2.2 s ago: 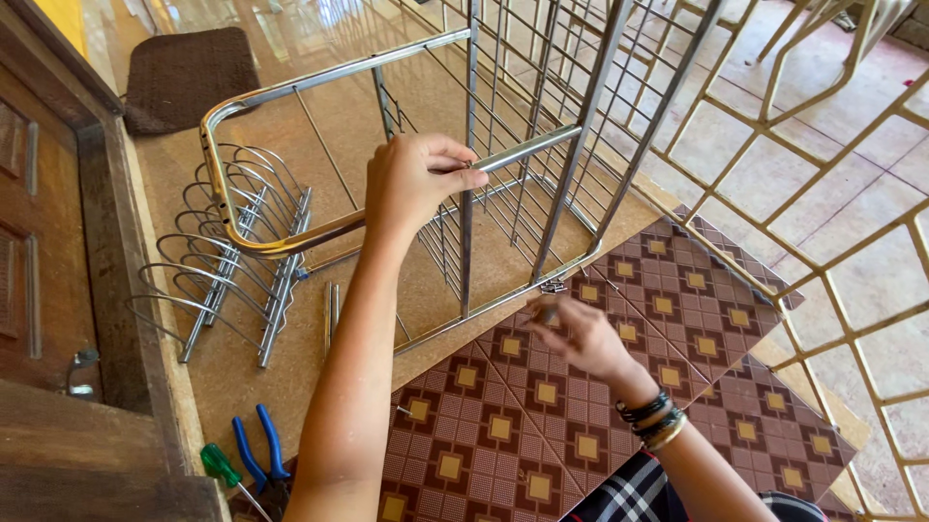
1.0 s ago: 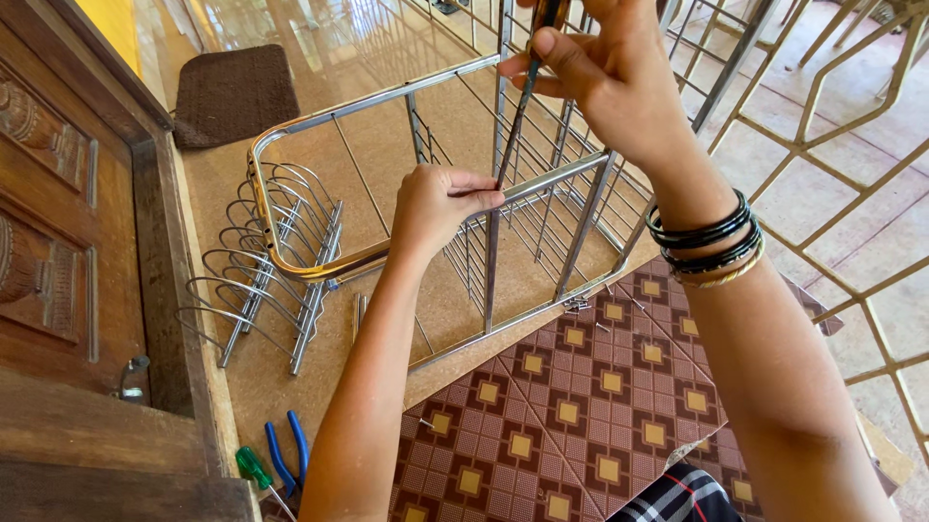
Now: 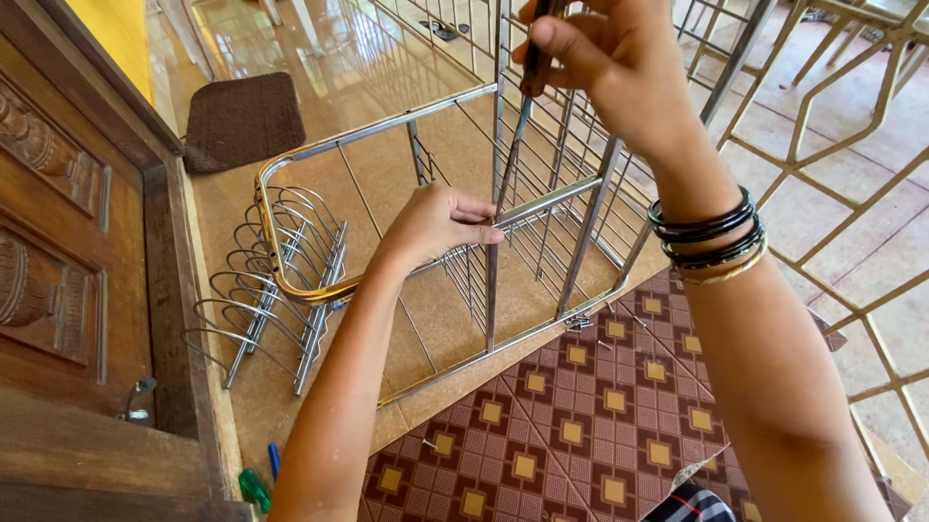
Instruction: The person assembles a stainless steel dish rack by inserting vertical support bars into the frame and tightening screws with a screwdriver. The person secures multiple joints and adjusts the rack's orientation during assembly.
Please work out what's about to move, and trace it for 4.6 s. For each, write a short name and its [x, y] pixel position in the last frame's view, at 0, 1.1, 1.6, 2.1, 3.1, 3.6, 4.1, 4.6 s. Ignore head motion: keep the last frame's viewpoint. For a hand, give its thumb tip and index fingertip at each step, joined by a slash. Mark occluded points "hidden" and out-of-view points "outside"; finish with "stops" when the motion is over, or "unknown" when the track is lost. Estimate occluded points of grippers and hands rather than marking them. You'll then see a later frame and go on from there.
brown-handled screwdriver: [528, 96] [515, 95] [506, 100] [506, 86] [505, 100] [499, 105] stops
left hand: [497, 242]/[493, 219] [496, 205]/[499, 197] [495, 207]/[500, 194] [496, 203]/[501, 188] [501, 213]/[503, 203] stops
right hand: [538, 38]/outside [531, 35]/[515, 31] [503, 42]/[507, 33] [500, 24]/[503, 25] [497, 35]/[498, 15] [501, 2]/outside [500, 15]/outside [476, 17]/outside

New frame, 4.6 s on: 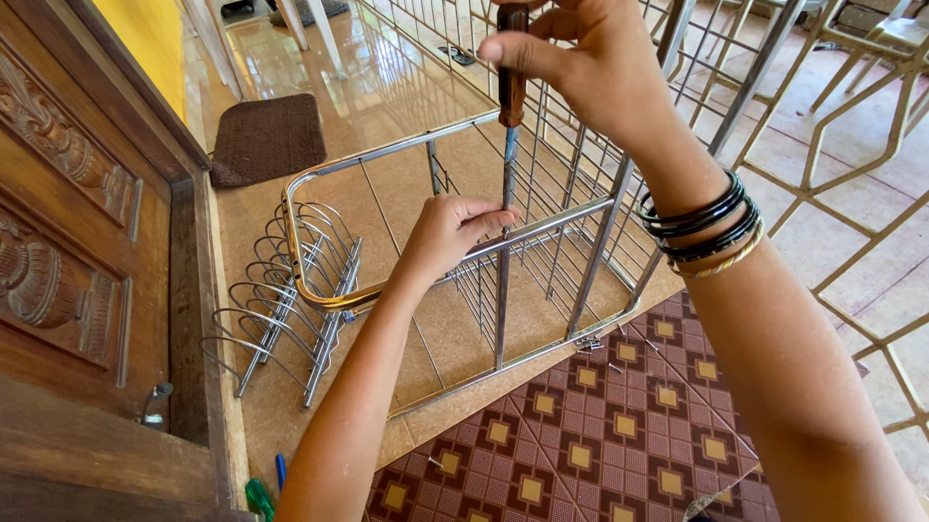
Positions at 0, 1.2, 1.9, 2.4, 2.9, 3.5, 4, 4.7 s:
right hand: [492, 44]/[491, 13] [493, 47]/[477, 10] [484, 51]/[483, 7] [476, 44]/[481, 7] [479, 50]/outside [489, 40]/[476, 9] [499, 39]/outside [497, 47]/[487, 8]

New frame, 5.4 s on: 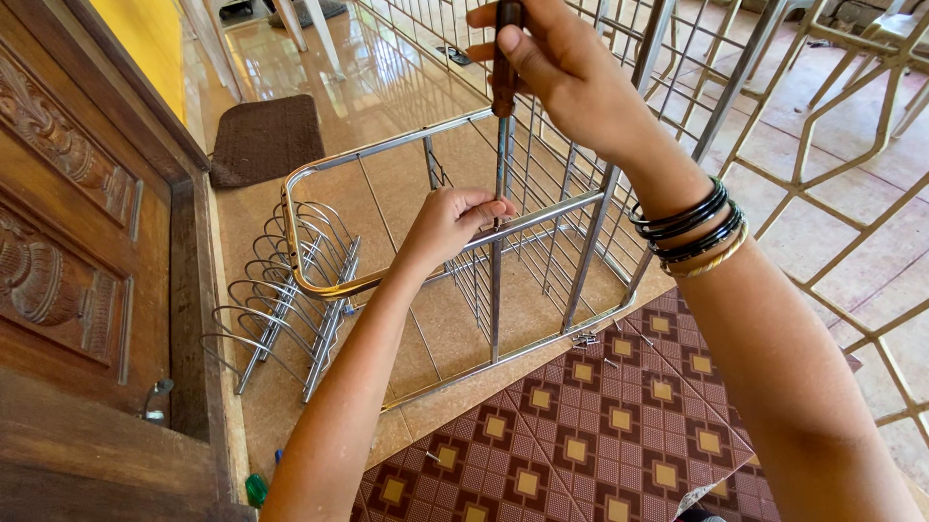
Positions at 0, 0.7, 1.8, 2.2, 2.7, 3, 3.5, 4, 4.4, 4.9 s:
brown-handled screwdriver: [504, 116] [498, 127] [498, 124] [498, 131] [489, 127] [499, 124] [495, 120] [500, 122] [490, 117] [499, 121]
right hand: [500, 41]/[485, 4] [483, 65]/[477, 15] [491, 65]/[481, 21] [475, 47]/[468, 21] [470, 40]/[457, 9] [473, 44]/[491, 21] [483, 55]/[482, 13] [481, 40]/[475, 31] [479, 50]/[477, 24] [473, 42]/[469, 42]

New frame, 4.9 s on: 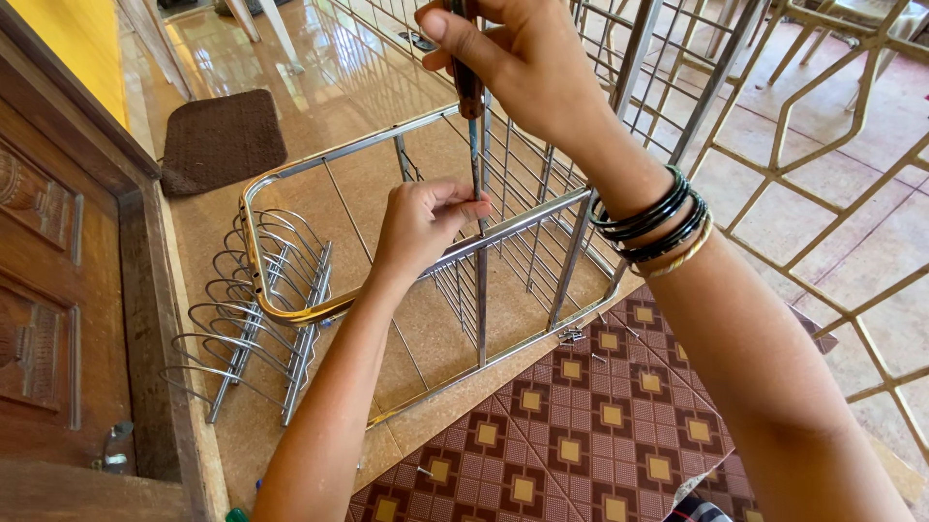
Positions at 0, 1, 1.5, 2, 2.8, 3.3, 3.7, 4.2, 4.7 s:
brown-handled screwdriver: [472, 116] [464, 121] [464, 122] [462, 122] [469, 121] [480, 126] [468, 130] [458, 134] [584, 190]
right hand: [436, 25]/[433, 25] [430, 45]/[419, 5] [432, 51]/outside [439, 67]/outside [438, 57]/[439, 7] [444, 38]/[453, 11] [419, 55]/outside [415, 52]/[405, 27] [617, 115]/[615, 98]

